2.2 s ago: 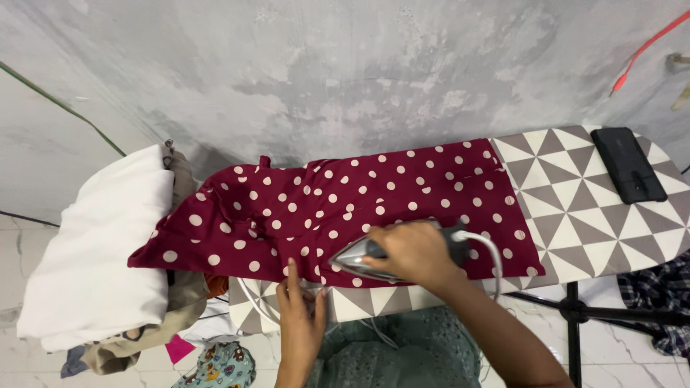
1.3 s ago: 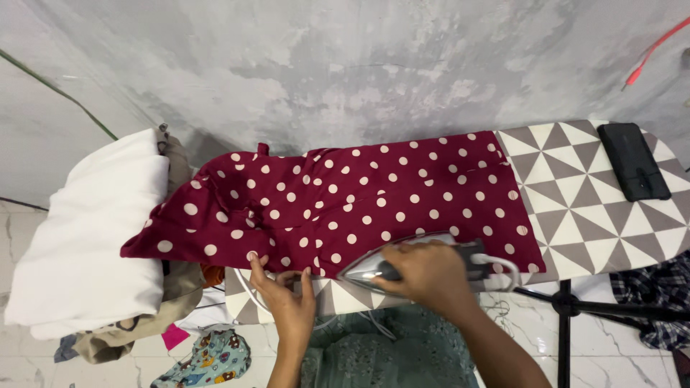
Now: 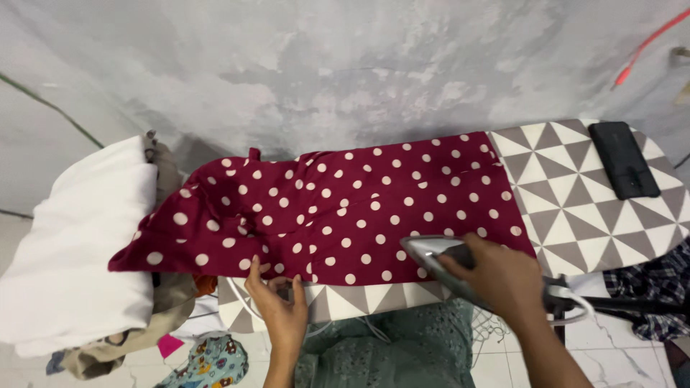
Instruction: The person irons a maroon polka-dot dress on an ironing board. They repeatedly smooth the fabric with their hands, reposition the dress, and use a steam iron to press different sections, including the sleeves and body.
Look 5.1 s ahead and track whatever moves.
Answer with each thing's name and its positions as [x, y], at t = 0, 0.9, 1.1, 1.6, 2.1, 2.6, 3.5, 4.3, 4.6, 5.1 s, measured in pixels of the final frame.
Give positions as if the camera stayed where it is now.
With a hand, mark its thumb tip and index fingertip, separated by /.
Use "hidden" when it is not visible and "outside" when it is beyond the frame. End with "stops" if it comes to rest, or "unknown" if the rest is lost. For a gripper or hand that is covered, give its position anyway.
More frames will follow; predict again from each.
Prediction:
maroon polka-dot dress: [334, 210] [334, 210] [334, 210] [334, 210] [334, 210] [335, 210] [423, 203] [418, 197] stops
gray steam iron: [480, 275] [452, 215] [504, 197] [459, 198] [526, 198] [646, 259] [674, 325] [419, 238] [383, 251] [326, 266]
left hand: [295, 280]/[252, 257] [353, 250]/[333, 221] [354, 250]/[333, 222] [353, 251]/[331, 223] [368, 250]/[351, 214] [501, 259]/[508, 227] [595, 253]/[598, 222] [271, 277]/[253, 272] [254, 287]/[238, 269] [235, 282]/[212, 260]
right hand: [441, 262]/[469, 258] [423, 198]/[440, 194] [475, 171]/[496, 169] [425, 194]/[442, 182] [497, 170]/[519, 170] [664, 226]/outside outside [381, 247]/[396, 223] [344, 269]/[361, 239] [285, 292]/[301, 254]

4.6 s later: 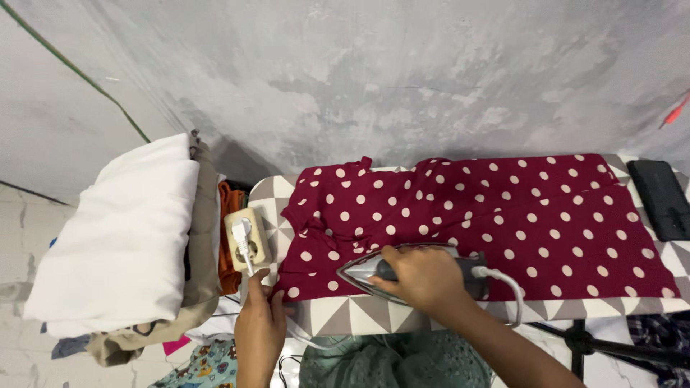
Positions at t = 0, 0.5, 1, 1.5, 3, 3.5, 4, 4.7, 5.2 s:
maroon polka-dot dress: [461, 221] [461, 221] [461, 221] [461, 221] [461, 221] [461, 221] [461, 221] [461, 221] [452, 238]
gray steam iron: [413, 274] [355, 282] [338, 282] [336, 286] [403, 279] [533, 277] [679, 313] outside outside
left hand: [279, 293]/[266, 273] [263, 286]/[245, 261] [219, 311]/[187, 321] [241, 296]/[245, 282] [233, 308]/[216, 307] [364, 308]/[385, 276] [304, 302]/[331, 279] [418, 313]/[439, 282] [505, 311]/[516, 292]
right hand: [371, 287]/[390, 259] [312, 303]/[332, 267] [295, 304]/[318, 278] [302, 316]/[316, 284] [361, 291]/[381, 266] [543, 266]/[559, 267] outside outside outside

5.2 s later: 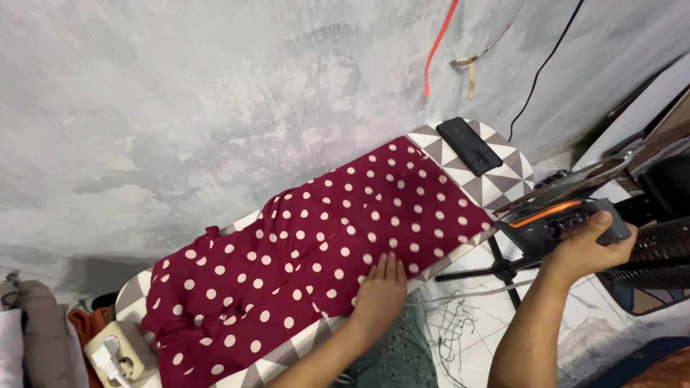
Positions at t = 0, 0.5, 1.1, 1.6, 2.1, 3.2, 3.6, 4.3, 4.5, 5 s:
maroon polka-dot dress: [318, 248] [328, 273] [324, 271] [312, 284] [309, 275] stops
gray steam iron: [561, 213] [525, 184] [500, 175] [407, 202] [386, 170] [372, 182] [318, 217] [426, 168] [439, 163] [444, 170]
left hand: [395, 282]/[396, 261] [406, 343]/[402, 304] [252, 254]/[239, 231] [225, 278]/[214, 250] [283, 284]/[253, 232] [252, 257]/[246, 260] [252, 268]/[243, 264] [308, 245]/[305, 232] [393, 280]/[381, 233] [400, 294]/[391, 243]
right hand: [603, 215]/[598, 221] [563, 179]/[561, 185] [539, 168]/[530, 172] [389, 207]/[406, 192] [353, 155]/[373, 144] [343, 175]/[361, 170] [288, 221]/[304, 206] [402, 144]/[425, 140] [422, 135]/[446, 135] [426, 144]/[451, 147]

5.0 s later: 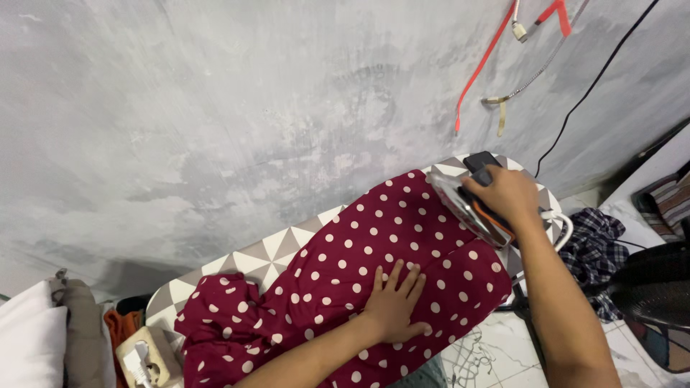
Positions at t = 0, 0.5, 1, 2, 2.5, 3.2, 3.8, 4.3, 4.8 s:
maroon polka-dot dress: [340, 296] [340, 296] [340, 296] [340, 296] [338, 299] [345, 265] [352, 298] [355, 297] [325, 302]
gray steam iron: [480, 208] [430, 216] [475, 206] [528, 215] stops
left hand: [429, 328]/[421, 275] [326, 283]/[297, 234] [327, 284]/[297, 237] [323, 266]/[317, 245] [314, 272]/[307, 244] [190, 261]/[196, 243] [190, 364]/[185, 336] [182, 292]/[150, 279] [137, 275]/[110, 267]
right hand: [462, 181]/[487, 184] [401, 196]/[418, 188] [461, 175]/[481, 178] [498, 215]/[508, 208] [389, 208]/[386, 203] [440, 141]/[449, 129] [507, 294]/[515, 282] [480, 293]/[511, 277] [480, 299]/[507, 279]

